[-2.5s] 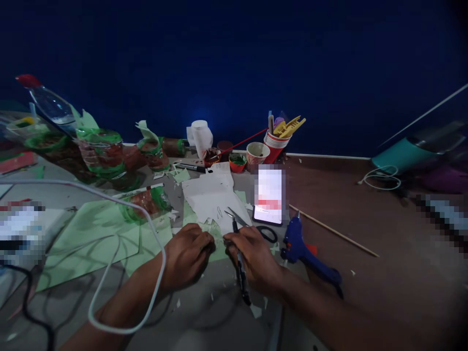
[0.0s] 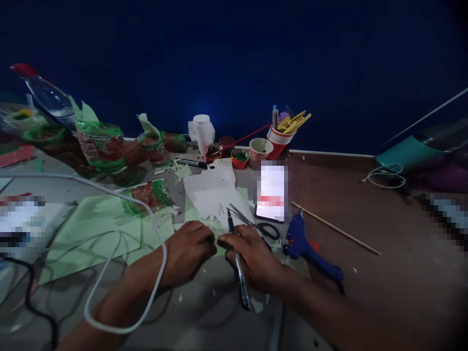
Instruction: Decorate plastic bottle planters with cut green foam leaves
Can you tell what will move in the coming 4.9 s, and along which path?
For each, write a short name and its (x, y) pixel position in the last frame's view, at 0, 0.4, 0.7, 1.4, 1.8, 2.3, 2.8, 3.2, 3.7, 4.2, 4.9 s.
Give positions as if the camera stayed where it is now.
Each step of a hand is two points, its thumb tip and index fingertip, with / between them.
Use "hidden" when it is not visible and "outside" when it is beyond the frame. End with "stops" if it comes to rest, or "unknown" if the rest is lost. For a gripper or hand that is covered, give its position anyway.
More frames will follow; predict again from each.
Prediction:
black and clear pen: (238, 261) (235, 261) (233, 265) (237, 262) (236, 264) (260, 245) (255, 240) stops
left hand: (209, 250)/(213, 253) (207, 250)/(213, 252) (204, 247)/(211, 250) (202, 244)/(212, 248) (204, 244)/(212, 247) (209, 243)/(211, 240) (208, 242)/(210, 236) (207, 242)/(212, 236) (204, 240)/(213, 239) (204, 241)/(214, 241) (207, 243)/(214, 237)
right hand: (231, 251)/(219, 238) (228, 253)/(218, 239) (224, 256)/(216, 240) (230, 253)/(222, 242) (231, 251)/(222, 242) (245, 242)/(231, 236) (235, 242)/(231, 239) stops

